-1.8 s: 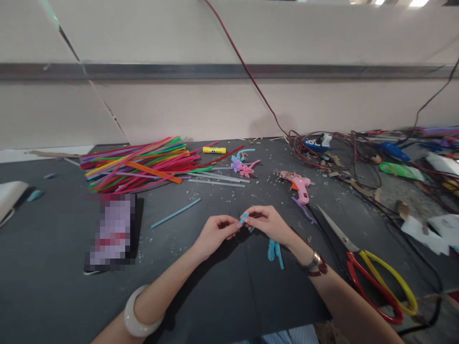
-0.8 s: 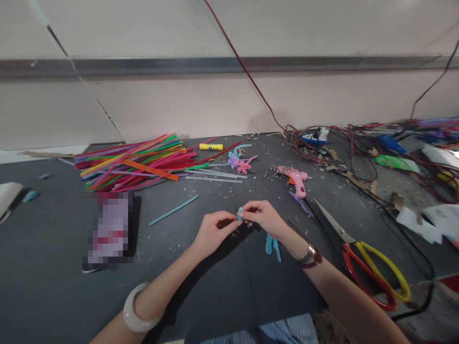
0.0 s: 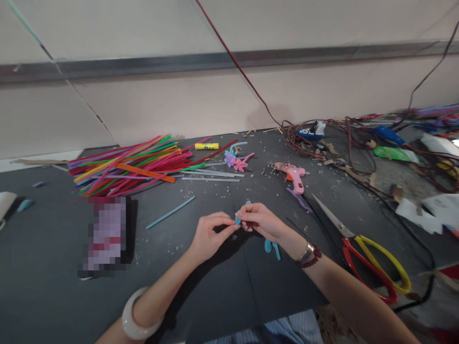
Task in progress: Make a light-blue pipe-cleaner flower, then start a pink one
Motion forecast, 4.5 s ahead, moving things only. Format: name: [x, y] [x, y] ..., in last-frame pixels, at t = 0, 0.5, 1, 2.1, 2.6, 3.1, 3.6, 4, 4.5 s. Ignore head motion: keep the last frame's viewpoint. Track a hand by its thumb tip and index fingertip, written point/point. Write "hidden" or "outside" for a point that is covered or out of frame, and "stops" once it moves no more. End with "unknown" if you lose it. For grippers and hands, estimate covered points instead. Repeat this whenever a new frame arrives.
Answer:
light-blue pipe-cleaner petal: [238, 219] [241, 216] [233, 207] [225, 201] stops
light-blue pipe-cleaner petal: hidden hidden [247, 208] [237, 217] [237, 220] [241, 226] [229, 209] [226, 206] [226, 206]
light-blue pipe-cleaner petal: [247, 225] [247, 225] [247, 225] [247, 225] [247, 225] [248, 218] [249, 214] [238, 217] [237, 220]
left hand: [238, 227]/[240, 228] [239, 227]/[242, 226] [233, 218]/[235, 213] [235, 220]/[240, 224] [239, 224]/[241, 230] [240, 231]/[245, 233] [226, 215]/[231, 208] [238, 223]/[243, 222] [237, 221]/[242, 224]
right hand: [237, 215]/[243, 222] [239, 211]/[244, 220] [253, 205]/[243, 199] [243, 217]/[238, 216] [238, 217]/[238, 221] [239, 219]/[240, 225] [248, 217]/[253, 218] [240, 214]/[242, 214] [239, 212]/[242, 217]

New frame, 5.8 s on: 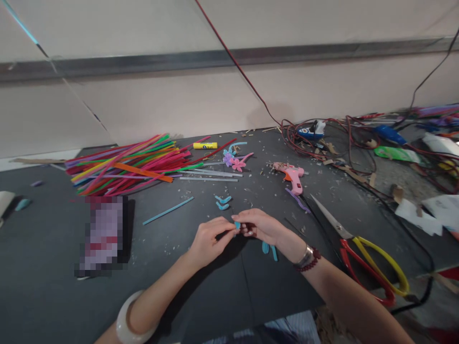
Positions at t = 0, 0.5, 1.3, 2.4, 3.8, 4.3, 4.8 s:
light-blue pipe-cleaner petal: [237, 226] [230, 214] [222, 216] stops
light-blue pipe-cleaner petal: [265, 247] [265, 247] [258, 239] [236, 224] [242, 217] stops
light-blue pipe-cleaner petal: [274, 252] [274, 252] [274, 252] [274, 252] [258, 240] [231, 223] [236, 228]
left hand: [235, 232]/[240, 234] [225, 218]/[231, 214] [237, 229]/[243, 227] [239, 228]/[243, 234] [235, 226]/[238, 221] [236, 226]/[239, 231] [238, 233]/[241, 235]
right hand: [233, 220]/[240, 226] [268, 237]/[261, 230] [262, 237]/[260, 235] [234, 217]/[237, 222] [256, 233]/[259, 236] [235, 215]/[234, 216] [233, 216]/[241, 228]

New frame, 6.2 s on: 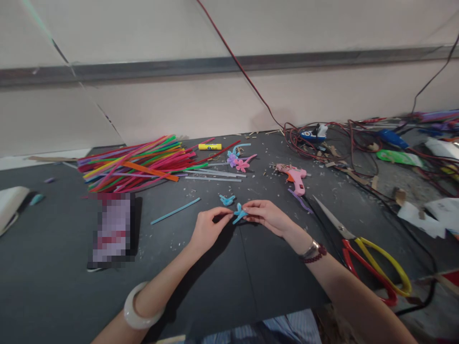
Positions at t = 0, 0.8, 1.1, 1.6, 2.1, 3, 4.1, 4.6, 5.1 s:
light-blue pipe-cleaner petal: [237, 209] [237, 211] [236, 214] [239, 216] [229, 208] [223, 205] hidden hidden hidden
light-blue pipe-cleaner petal: [246, 214] [246, 214] [246, 214] [246, 214] [246, 214] [242, 213] [239, 215] [235, 215] [236, 220]
light-blue pipe-cleaner petal: [240, 216] [240, 216] [239, 217] [241, 219] [234, 206] [229, 203] [237, 208] [234, 207] [236, 212]
left hand: [232, 215]/[234, 215] [239, 223]/[240, 219] [240, 225]/[241, 222] [243, 225]/[244, 225] [235, 218]/[234, 219] [232, 214]/[230, 217] [238, 222]/[241, 218] [233, 217]/[234, 215] [234, 220]/[235, 224]
right hand: [246, 210]/[243, 209] [245, 215]/[241, 208] [244, 215]/[240, 208] [245, 216]/[243, 209] [251, 202]/[248, 201] [249, 211]/[243, 210] [246, 220]/[238, 221] [241, 217]/[236, 210] [239, 221]/[229, 223]

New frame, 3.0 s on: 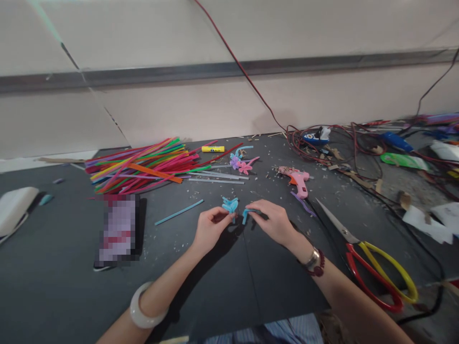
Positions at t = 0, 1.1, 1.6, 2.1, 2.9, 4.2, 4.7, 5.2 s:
light-blue pipe-cleaner petal: [245, 215] [242, 217] [239, 217] [239, 222] [234, 233] [235, 228] [239, 218] [243, 212]
light-blue pipe-cleaner petal: [232, 205] [240, 210] [238, 209] [240, 214] [236, 222] [243, 219] [247, 211] [250, 205]
left hand: [236, 216]/[234, 219] [242, 224]/[244, 220] [237, 219]/[238, 217] [237, 222]/[238, 226] [237, 232]/[229, 237] [235, 221]/[237, 216] [229, 208]/[232, 205] [230, 199]/[234, 196]
right hand: [252, 213]/[246, 212] [249, 222]/[241, 223] [245, 219]/[240, 213] [242, 223]/[232, 225] [239, 228]/[233, 234] [241, 225]/[238, 226] [247, 216]/[243, 217] [249, 212]/[246, 211]

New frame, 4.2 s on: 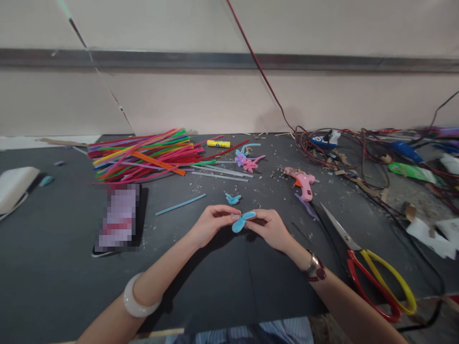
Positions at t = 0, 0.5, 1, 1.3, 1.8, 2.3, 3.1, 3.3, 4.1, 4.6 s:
light-blue pipe-cleaner petal: [233, 198] [233, 198] [233, 198] [233, 198] [233, 198] [233, 198] [233, 198] [238, 197] [247, 200] hidden
light-blue pipe-cleaner petal: [232, 202] [235, 202] [233, 192] [235, 197] [240, 204] [243, 210] hidden hidden hidden hidden
light-blue pipe-cleaner petal: [238, 226] [242, 216] [247, 210] [247, 211] [240, 218] [240, 218] hidden hidden hidden hidden
light-blue pipe-cleaner petal: [247, 217] [251, 209] [255, 203] [256, 204] [250, 212] [249, 211] [254, 200] [254, 199] [251, 202] [248, 206]
left hand: [238, 218]/[240, 213] [232, 205]/[235, 202] [235, 196]/[238, 193] [233, 194]/[233, 193] [243, 199]/[246, 201] [246, 204]/[248, 205] [230, 197]/[235, 192] [235, 200]/[241, 193] [248, 201]/[252, 205] [248, 202]/[251, 206]
right hand: [245, 223]/[241, 224] [250, 215]/[247, 215] [253, 210]/[250, 209] [254, 211]/[251, 210] [249, 217]/[247, 219] [247, 218]/[243, 217] [255, 207]/[251, 207] [255, 206]/[251, 204] [252, 209]/[246, 207] [249, 214]/[242, 212]

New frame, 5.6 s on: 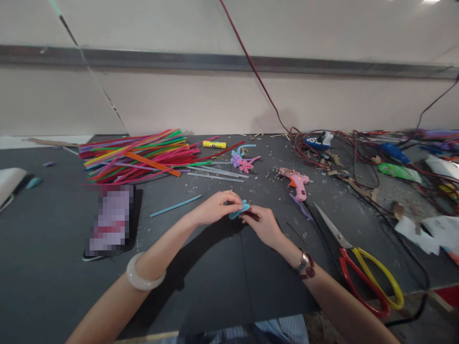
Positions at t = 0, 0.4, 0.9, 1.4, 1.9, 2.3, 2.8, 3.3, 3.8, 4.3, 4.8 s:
light-blue pipe-cleaner petal: [242, 208] [244, 207] [246, 207] [254, 199] [253, 200] [252, 202] stops
left hand: [244, 207]/[246, 212] [244, 206]/[245, 212] [245, 204]/[248, 206] [246, 208]/[250, 203] [247, 204]/[245, 198] stops
right hand: [242, 215]/[236, 213] [243, 214]/[238, 213] [244, 213]/[240, 212] [253, 205]/[250, 202] [253, 206]/[251, 204] [250, 209]/[246, 205] [251, 209]/[246, 209] [255, 208]/[250, 208] [253, 211]/[246, 214] stops

